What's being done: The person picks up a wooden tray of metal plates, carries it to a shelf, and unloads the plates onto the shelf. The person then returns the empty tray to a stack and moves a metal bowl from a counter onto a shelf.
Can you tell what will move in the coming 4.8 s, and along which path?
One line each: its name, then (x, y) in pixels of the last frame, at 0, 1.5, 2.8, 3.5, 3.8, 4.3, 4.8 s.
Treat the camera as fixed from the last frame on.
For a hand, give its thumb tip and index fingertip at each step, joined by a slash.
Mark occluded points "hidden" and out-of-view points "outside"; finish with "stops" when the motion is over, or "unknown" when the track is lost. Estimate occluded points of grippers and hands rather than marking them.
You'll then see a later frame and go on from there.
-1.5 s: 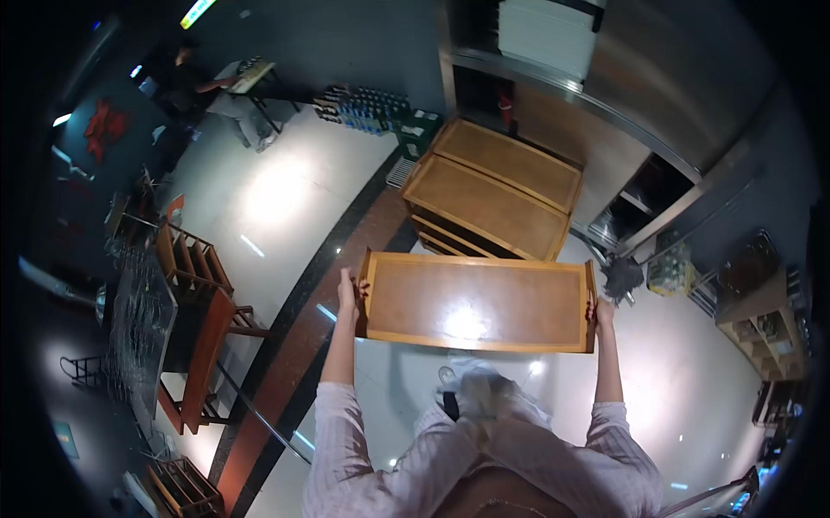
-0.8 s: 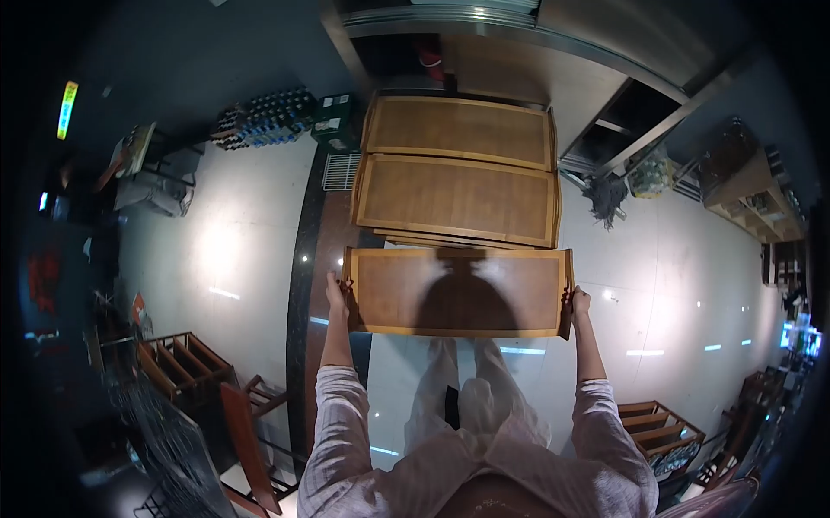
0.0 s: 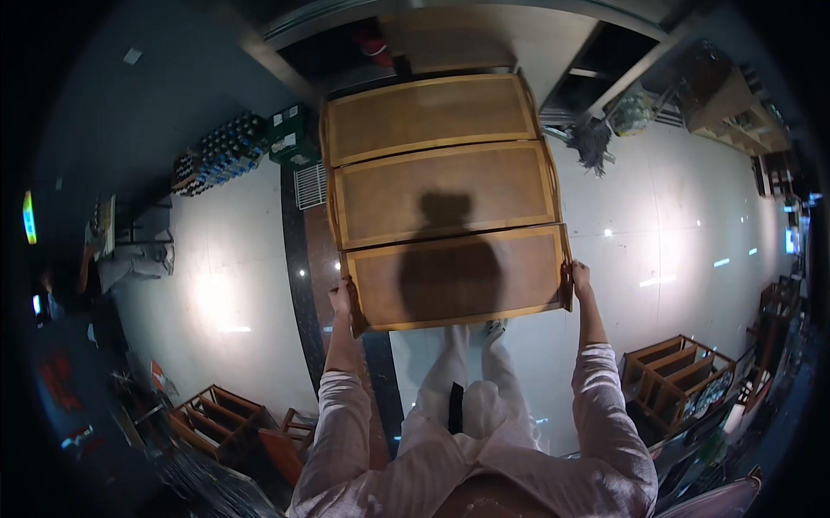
wooden serving cart with plain flat top: (458, 277) (548, 278) stops
wooden serving cart with tray top: hidden (683, 382) (683, 382) (682, 380) (676, 376) (672, 371) (671, 368)
right hand: (571, 259)/(565, 267) (727, 335)/(733, 331) (735, 401)/(733, 403) (696, 422)/(691, 426) (687, 420)/(680, 422) (679, 417)/(672, 418) (676, 416)/(669, 412)

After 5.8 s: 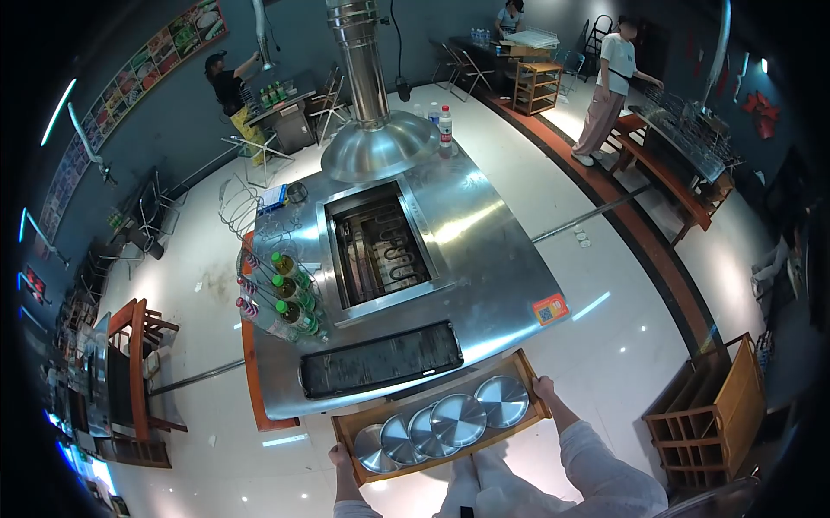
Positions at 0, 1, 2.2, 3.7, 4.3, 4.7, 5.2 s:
wooden serving cart with tray top: (438, 421) (434, 452) outside outside outside outside hidden
round steel plate: (458, 421) (451, 444) outside outside outside hidden hidden
round steel plate: (403, 439) (402, 474) outside outside outside hidden hidden
round steel plate: (375, 448) (376, 488) outside outside outside hidden hidden
round steel plate: (429, 431) (426, 462) outside outside outside outside hidden
round steel plate: (501, 401) (492, 415) (369, 491) outside outside hidden hidden
left hand: (339, 441)/(344, 444) (336, 490)/(347, 494) outside outside outside unknown
right hand: (532, 376)/(536, 382) (517, 385)/(525, 389) (361, 460)/(373, 455) outside outside unknown

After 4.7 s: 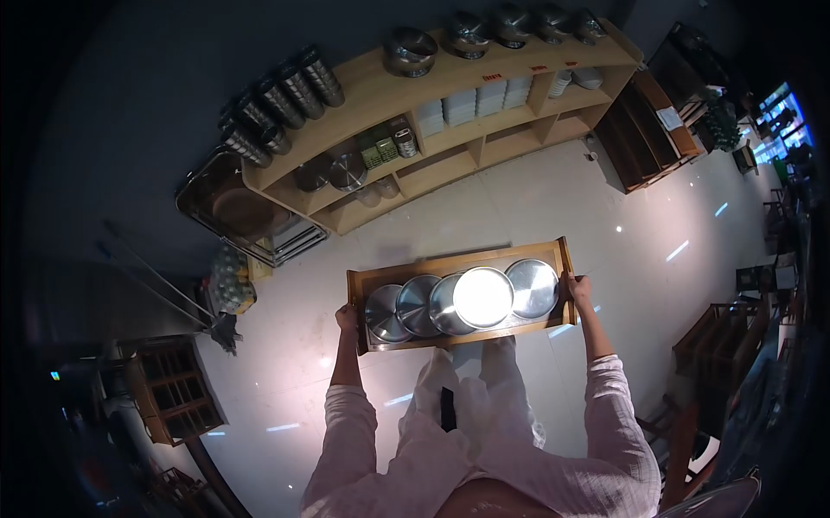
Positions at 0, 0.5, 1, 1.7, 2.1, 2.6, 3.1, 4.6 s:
wooden serving cart with tray top: (462, 298) (499, 246) (511, 219) (511, 227) stops
round steel plate: (482, 298) (521, 235) (537, 203) (540, 199) (538, 202) (537, 204) (419, 195) (348, 172)
round steel plate: (421, 306) (468, 255) (490, 224) stops
round steel plate: (388, 313) (439, 268) (459, 242) stops
round steel plate: (451, 304) (496, 247) (514, 215) stops
round steel plate: (532, 289) (558, 222) (567, 194) stops
left hand: (349, 303)/(356, 307) (399, 267)/(406, 269) (420, 243)/(424, 244) (458, 207)/(456, 199) (516, 198)/(514, 192) (515, 200)/(513, 201) (392, 200)/(394, 200) (347, 184)/(350, 180)
right hand: (567, 271)/(571, 283) (581, 204)/(588, 212) (585, 178)/(590, 185) (573, 185)/(577, 181) (553, 218)/(558, 222) (556, 222)/(558, 227) (441, 201)/(444, 208) (355, 192)/(360, 187)

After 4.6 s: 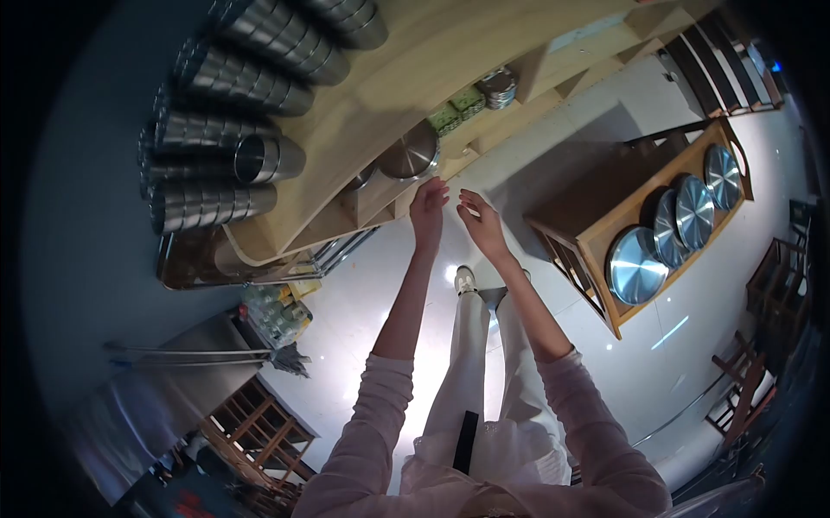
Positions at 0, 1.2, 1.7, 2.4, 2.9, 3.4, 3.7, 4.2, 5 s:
round steel plate: (669, 229) (669, 229) (675, 236) (623, 219) (487, 175) (427, 170) (411, 161) (407, 148) (407, 148)
left hand: (438, 192)/(440, 182) (661, 243)/(654, 235) (666, 239)/(662, 237) (599, 241)/(600, 236) (468, 212)/(471, 207) (420, 197)/(421, 195) (407, 191)/(411, 187) (415, 186)/(417, 178) (636, 245)/(640, 238)
right hand: (461, 207)/(464, 191) (671, 281)/(666, 280) (673, 266)/(667, 267) (629, 265)/(626, 260) (511, 211)/(510, 207) (452, 187)/(453, 191) (437, 182)/(439, 181) (436, 193)/(441, 181) (654, 293)/(652, 287)

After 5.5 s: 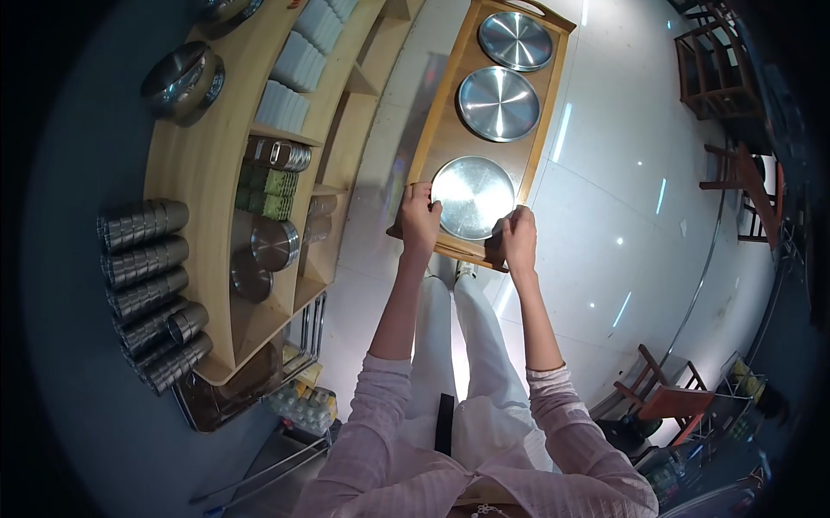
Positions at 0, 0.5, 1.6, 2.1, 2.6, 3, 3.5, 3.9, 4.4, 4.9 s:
round steel plate: (472, 197) (474, 199) (326, 234) (287, 261) (268, 243) stops
round steel plate: hidden hidden (473, 197) (473, 197) (473, 197) (473, 197) (473, 197) (474, 198) (474, 199) (419, 189)
left hand: (437, 201)/(431, 188) (433, 203)/(427, 196) (311, 265)/(310, 264) (291, 284)/(290, 289) (288, 274)/(287, 271) (287, 260)/(286, 253) (362, 206)/(364, 196) (432, 204)/(429, 193) (433, 204)/(428, 195) (373, 203)/(372, 194)
right hand: (508, 220)/(518, 214) (508, 222)/(517, 217) (358, 226)/(358, 217) (308, 253)/(307, 245) (301, 258)/(299, 251) (310, 265)/(307, 256) (392, 229)/(386, 218) (506, 213)/(516, 200) (506, 216)/(516, 205) (458, 192)/(466, 186)

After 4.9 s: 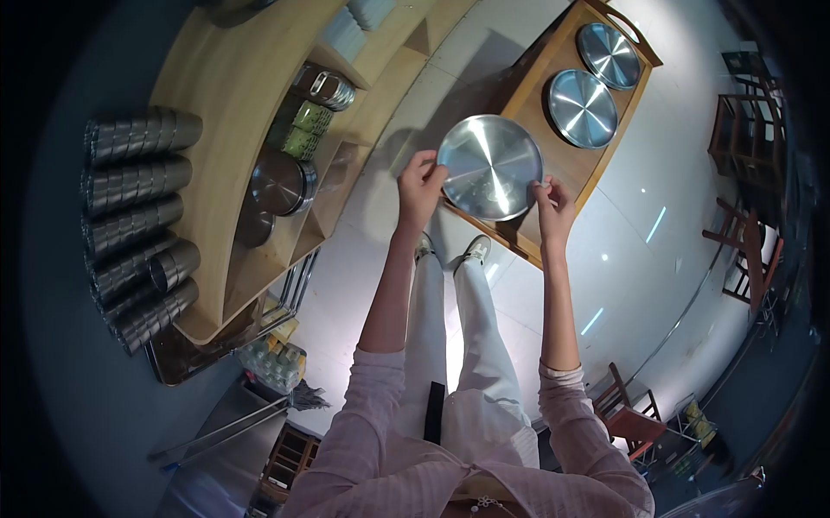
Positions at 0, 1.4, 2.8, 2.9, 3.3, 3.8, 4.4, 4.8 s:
round steel plate: (489, 167) (275, 189) (285, 186) stops
round steel plate: (581, 109) (581, 109) (581, 109) (581, 109) (581, 109) (581, 109) (582, 110) (559, 123)
left hand: (445, 170)/(444, 159) (271, 218)/(267, 215) (272, 195)/(256, 188) (278, 194)/(261, 186) (361, 178)/(361, 157) (535, 121)/(538, 110) (552, 106)/(551, 85) (529, 128)/(525, 109)
right hand: (537, 185)/(543, 181) (298, 194)/(300, 188) (313, 213)/(318, 191) (315, 220)/(318, 195) (387, 202)/(384, 170) (595, 159)/(599, 147) (611, 134)/(619, 134) (594, 145)/(602, 144)

